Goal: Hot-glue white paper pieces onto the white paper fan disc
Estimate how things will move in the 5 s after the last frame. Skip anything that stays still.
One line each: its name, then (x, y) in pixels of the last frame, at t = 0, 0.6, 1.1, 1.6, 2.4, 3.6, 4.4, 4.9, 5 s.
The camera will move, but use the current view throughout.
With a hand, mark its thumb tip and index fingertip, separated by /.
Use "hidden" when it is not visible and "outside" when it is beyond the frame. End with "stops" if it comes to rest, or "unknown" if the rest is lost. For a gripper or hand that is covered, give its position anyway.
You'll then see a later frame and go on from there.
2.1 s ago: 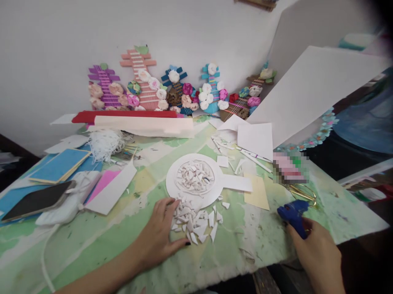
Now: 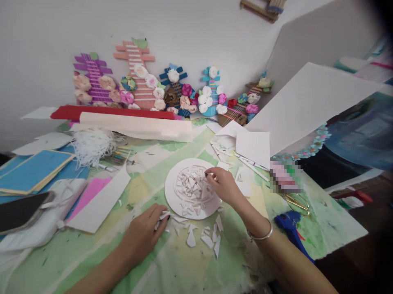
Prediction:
left hand: (166, 217)/(168, 214) (164, 208)/(164, 205) (181, 183)/(180, 184) (210, 166)/(208, 168) (209, 185)/(216, 173) (196, 199)/(198, 175) (192, 187)/(196, 170) stops
right hand: (210, 175)/(205, 175) (216, 174)/(210, 170) (218, 186)/(214, 187) (224, 184)/(217, 179) (225, 181)/(217, 171) (201, 193)/(197, 177) (193, 183)/(193, 168) stops

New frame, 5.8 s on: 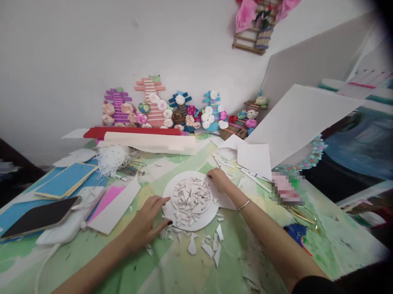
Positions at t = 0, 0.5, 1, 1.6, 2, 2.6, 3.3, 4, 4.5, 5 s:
left hand: (169, 219)/(171, 200) (179, 236)/(169, 222) (177, 224)/(174, 216) (173, 217)/(173, 217) (177, 193)/(180, 192) (170, 195)/(173, 194) (174, 199)/(177, 200) (174, 200)/(179, 191) (178, 203)/(182, 194) (193, 204)/(196, 181)
right hand: (206, 179)/(205, 174) (210, 177)/(210, 173) (215, 183)/(208, 182) (214, 183)/(209, 186) (201, 181)/(197, 182) (179, 193)/(177, 197) (179, 196)/(178, 200) (187, 190)/(179, 191) (217, 202)/(209, 199) (199, 204)/(200, 182)

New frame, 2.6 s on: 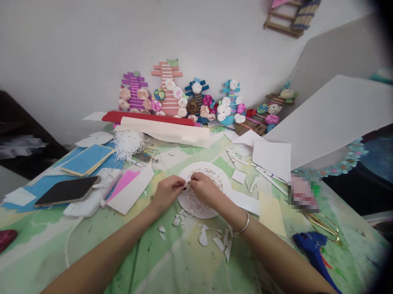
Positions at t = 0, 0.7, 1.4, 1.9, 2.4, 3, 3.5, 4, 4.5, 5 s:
white paper fan disc with handle: (204, 189) (204, 189) (204, 189) (204, 189) (204, 189) (204, 189) (206, 186) (209, 166) (211, 163) (211, 163)
left hand: (184, 185)/(186, 184) (187, 190)/(190, 191) (187, 191)/(192, 183) (191, 194)/(195, 185) (206, 197)/(210, 174) (207, 189)/(213, 174) (187, 198)/(185, 176) (186, 196)/(173, 171) (191, 204)/(191, 186) (190, 209)/(194, 206)
right hand: (192, 184)/(190, 188) (192, 187)/(190, 191) (200, 183)/(192, 182) (232, 198)/(224, 195) (211, 197)/(214, 176) (208, 188)/(209, 172) (244, 201)/(235, 182) (243, 193)/(239, 174) stops

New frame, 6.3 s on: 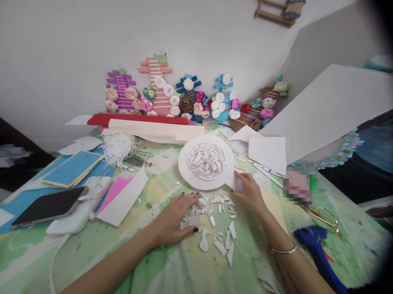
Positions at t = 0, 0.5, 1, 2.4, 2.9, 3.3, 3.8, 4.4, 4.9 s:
white paper fan disc with handle: (206, 162) (207, 161) (208, 160) (215, 157) (193, 178) stops
pile of white paper pieces: (210, 223) (205, 224) (204, 224) (215, 236) (216, 239) (195, 232) (201, 237) stops
left hand: (195, 229)/(200, 202) (192, 243)/(200, 233) (174, 197)/(178, 196) (226, 230)/(234, 221) (199, 246)/(213, 227) (177, 242)/(182, 218) (188, 201)/(186, 198) (195, 203)/(196, 199) (200, 200)/(199, 205)
right hand: (236, 189)/(235, 172) (237, 189)/(236, 171) (238, 189)/(236, 172) (241, 188)/(241, 174) (235, 206)/(228, 192) (210, 255)/(209, 219) (302, 244)/(310, 235) (324, 253)/(327, 251) (321, 171)/(316, 174)

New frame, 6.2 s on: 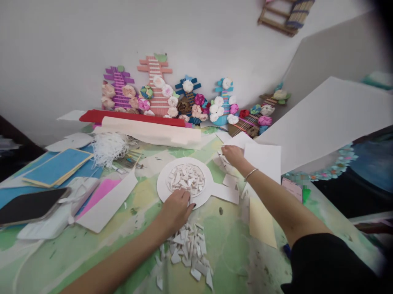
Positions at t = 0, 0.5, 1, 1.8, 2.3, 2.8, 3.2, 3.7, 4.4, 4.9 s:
blue hot glue gun: (287, 252) (287, 252) (287, 252) (323, 259) (274, 216) (230, 178) (216, 174) (217, 178) (218, 178) (207, 185)
translucent glue stick: hidden hidden (206, 226) (189, 227) (192, 218) (193, 214) (194, 213) (195, 230) (192, 229) (186, 240)
left hand: (192, 203)/(190, 203) (188, 213)/(189, 216) (210, 206)/(207, 215) unknown
right hand: (222, 157)/(223, 152) (231, 136)/(228, 136) (229, 293)/(215, 276) (310, 266)/(315, 271) unknown

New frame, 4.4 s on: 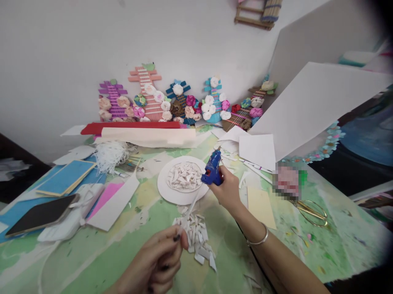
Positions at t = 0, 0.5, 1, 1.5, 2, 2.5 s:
blue hot glue gun: (212, 170) (204, 178) (199, 181) (197, 183) (199, 181) (203, 177)
translucent glue stick: (189, 215) (183, 223) (174, 227) (169, 227) (175, 224) (184, 240)
left hand: (179, 231)/(184, 246) (194, 204)/(192, 218) (188, 208)/(180, 223) (185, 209)/(175, 223) (189, 207)/(181, 220) (195, 195)/(204, 202)
right hand: (208, 178)/(217, 180) (200, 188)/(209, 188) (199, 192)/(204, 190) (196, 194)/(201, 192) (198, 192)/(201, 190) (202, 188)/(205, 187)

